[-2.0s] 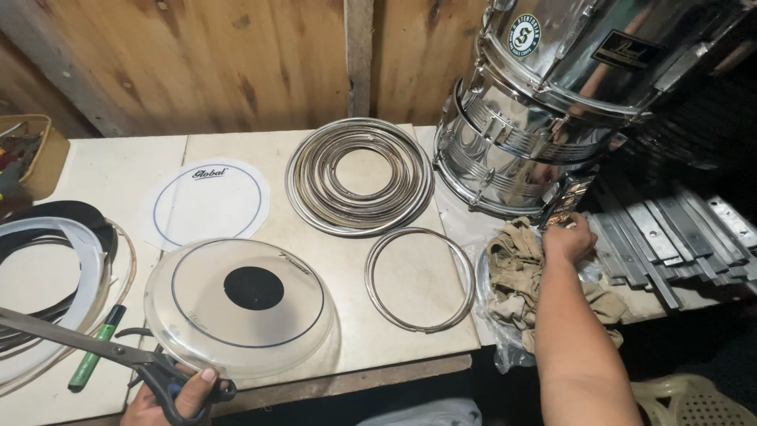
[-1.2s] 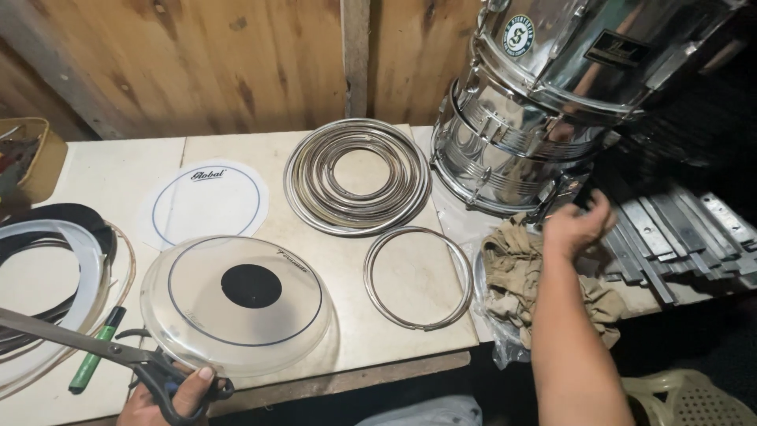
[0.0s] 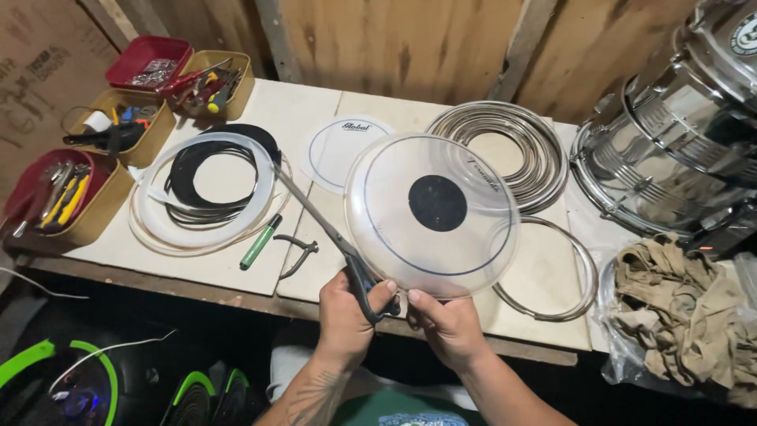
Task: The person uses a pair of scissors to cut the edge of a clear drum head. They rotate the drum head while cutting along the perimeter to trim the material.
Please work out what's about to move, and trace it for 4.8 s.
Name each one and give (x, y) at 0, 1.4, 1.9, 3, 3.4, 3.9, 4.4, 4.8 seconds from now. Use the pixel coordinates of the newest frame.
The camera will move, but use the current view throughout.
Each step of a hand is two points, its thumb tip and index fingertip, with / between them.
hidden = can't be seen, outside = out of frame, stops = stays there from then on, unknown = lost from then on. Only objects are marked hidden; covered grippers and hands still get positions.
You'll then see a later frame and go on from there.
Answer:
large black-handled scissors: (342, 246) (391, 341) (394, 341) (404, 338) (402, 334) (389, 330) stops
clear drum head with black center dot: (436, 204) (460, 201) (480, 204) (490, 209) (485, 215) (469, 213) (478, 217) (485, 222)
left hand: (392, 281)/(384, 285) (401, 395)/(375, 399) (402, 396)/(376, 401) (410, 395)/(390, 403) (415, 388)/(389, 395) (400, 380)/(384, 382) (401, 378)/(383, 385) (401, 376)/(378, 389)
right hand: (410, 292)/(410, 298) (421, 278)/(416, 277) (416, 278)/(416, 287) (429, 280)/(427, 284) (416, 292)/(413, 291) (460, 294)/(429, 287) (453, 294)/(449, 283) (450, 296)/(448, 284)

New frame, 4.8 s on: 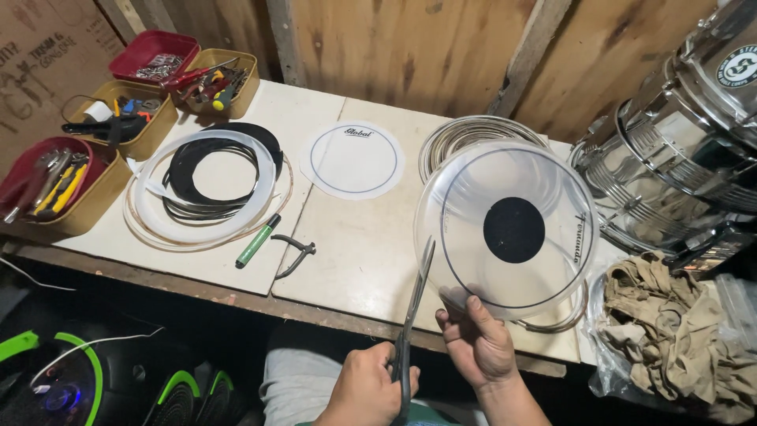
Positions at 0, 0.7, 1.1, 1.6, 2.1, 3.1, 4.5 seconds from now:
large black-handled scissors: (408, 327) (420, 328) (421, 327) (422, 324) (417, 319) (413, 316) (406, 310)
clear drum head with black center dot: (513, 230) (526, 242) (518, 239) (511, 243) (512, 250) (509, 253) (500, 257)
left hand: (414, 371)/(390, 381) (438, 378)/(422, 381) (437, 375)/(423, 379) (441, 372)/(423, 379) (433, 366)/(421, 371) (423, 363)/(407, 369) (416, 353)/(398, 362)
right hand: (471, 299)/(469, 287) (464, 301)/(452, 290) (466, 302)/(466, 292) (462, 305)/(457, 297) (461, 313)/(452, 305) (474, 321)/(470, 306) (481, 331)/(473, 318)

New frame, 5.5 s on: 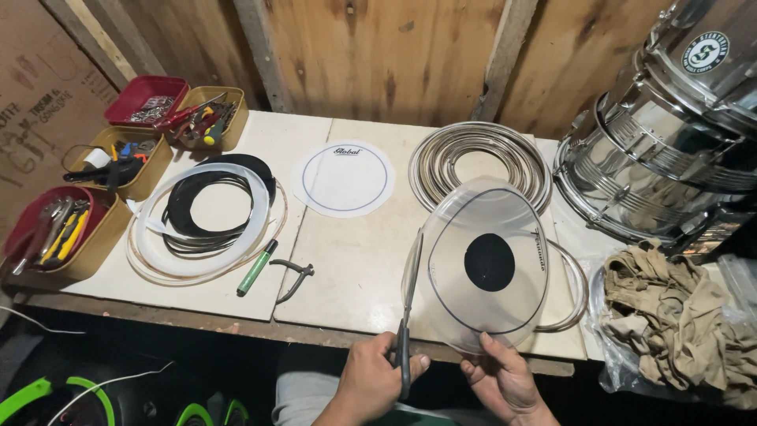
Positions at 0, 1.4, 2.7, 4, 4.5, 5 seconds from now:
large black-handled scissors: (406, 314) (408, 335) (403, 334) (408, 336) stops
clear drum head with black center dot: (488, 262) (483, 267) (502, 267) (507, 274) (510, 277) (513, 279)
left hand: (428, 359)/(401, 369) (430, 376)/(408, 388) (418, 373)/(398, 387) (423, 378)/(405, 392) (421, 376)/(406, 386) (422, 378)/(404, 385)
right hand: (482, 334)/(473, 324) (478, 340)/(469, 328) (481, 341)/(468, 334) (488, 340)/(475, 326) (495, 344)/(482, 329) (504, 346)/(492, 319)

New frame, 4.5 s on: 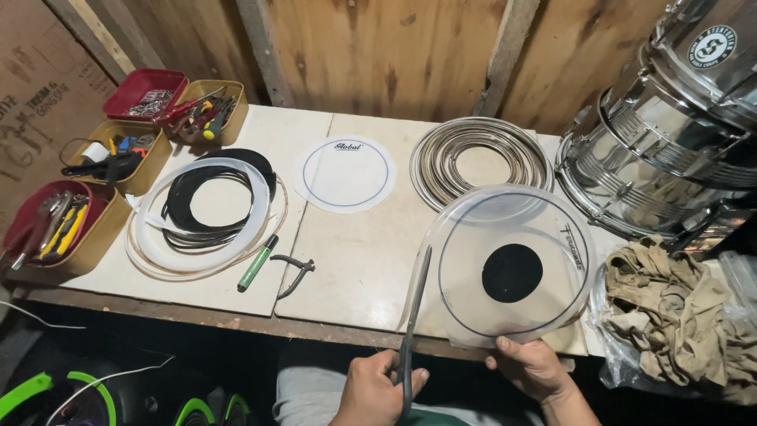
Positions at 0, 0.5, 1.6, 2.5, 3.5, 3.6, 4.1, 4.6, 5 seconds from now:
clear drum head with black center dot: (512, 273) (515, 275) (519, 281) (513, 284) (501, 287) (503, 285) (514, 283) (517, 286) (520, 287)
left hand: (423, 372)/(408, 381) (424, 374)/(406, 381) (424, 377)/(408, 381) (426, 378)/(409, 381) (414, 364)/(394, 374) (412, 363)/(392, 374) (418, 375)/(397, 382) (421, 379)/(404, 384) (426, 377)/(405, 383)
right hand: (496, 340)/(483, 324) (505, 342)/(493, 315) (520, 346)/(503, 330) (529, 349)/(506, 340) (545, 325)/(528, 305) (544, 317)/(539, 285) (560, 305)/(566, 296) (559, 305)/(564, 294) (565, 304)/(571, 293)

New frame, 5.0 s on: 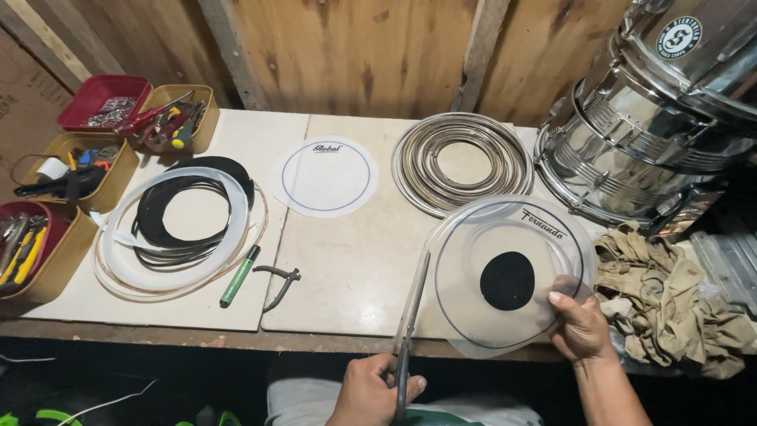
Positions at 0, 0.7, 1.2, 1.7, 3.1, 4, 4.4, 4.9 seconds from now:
clear drum head with black center dot: (507, 280) (507, 281) (512, 283) (523, 282) (530, 291) (523, 299) (514, 298) (505, 290)
left hand: (421, 380)/(401, 388) (423, 377)/(406, 384) (427, 380)/(408, 388) (423, 381)/(405, 387) (420, 388)/(406, 385) (417, 385)/(394, 388) (410, 386)/(385, 392) (408, 380)/(388, 385)
right hand: (552, 295)/(556, 284) (550, 295)/(552, 282) (555, 293)/(555, 281) (569, 283)/(572, 269) (583, 284)/(581, 271) (577, 287)/(573, 283) (569, 284)/(572, 281) (567, 273)/(577, 263)

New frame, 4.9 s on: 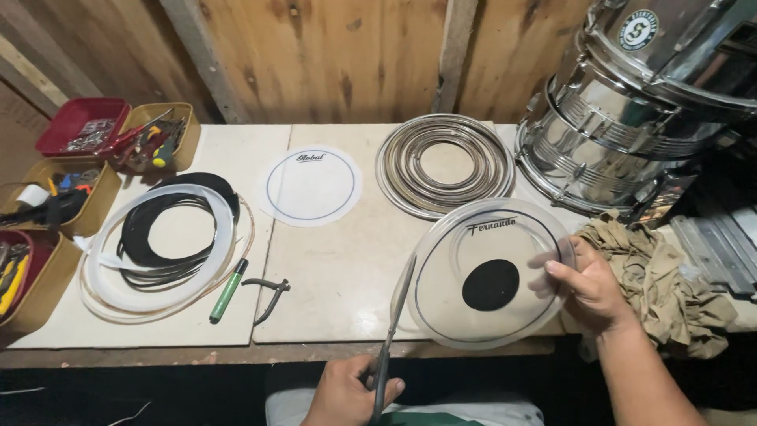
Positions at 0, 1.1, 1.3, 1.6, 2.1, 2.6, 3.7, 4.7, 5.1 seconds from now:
large black-handled scissors: (390, 334) (394, 340) (396, 340) (398, 338) (399, 338) (401, 336) (404, 325) (407, 328) (400, 333)
clear drum head with black center dot: (491, 285) (507, 295) (509, 295) (510, 297) (512, 298) (509, 299) (510, 293) (514, 296) (515, 304)
left hand: (400, 382)/(380, 388) (404, 390)/(386, 395) (405, 390)/(386, 396) (410, 390)/(384, 398) (410, 390)/(388, 395) (411, 390)/(389, 395) (417, 382)/(392, 383) (417, 390)/(390, 391) (408, 392)/(382, 393)
right hand: (549, 265)/(559, 255) (560, 269)/(578, 258) (559, 267)/(577, 257) (561, 268)/(569, 248) (562, 268)/(573, 254) (562, 268)/(571, 249) (564, 259)/(572, 251) (558, 266)/(553, 246) (565, 267)/(558, 243)

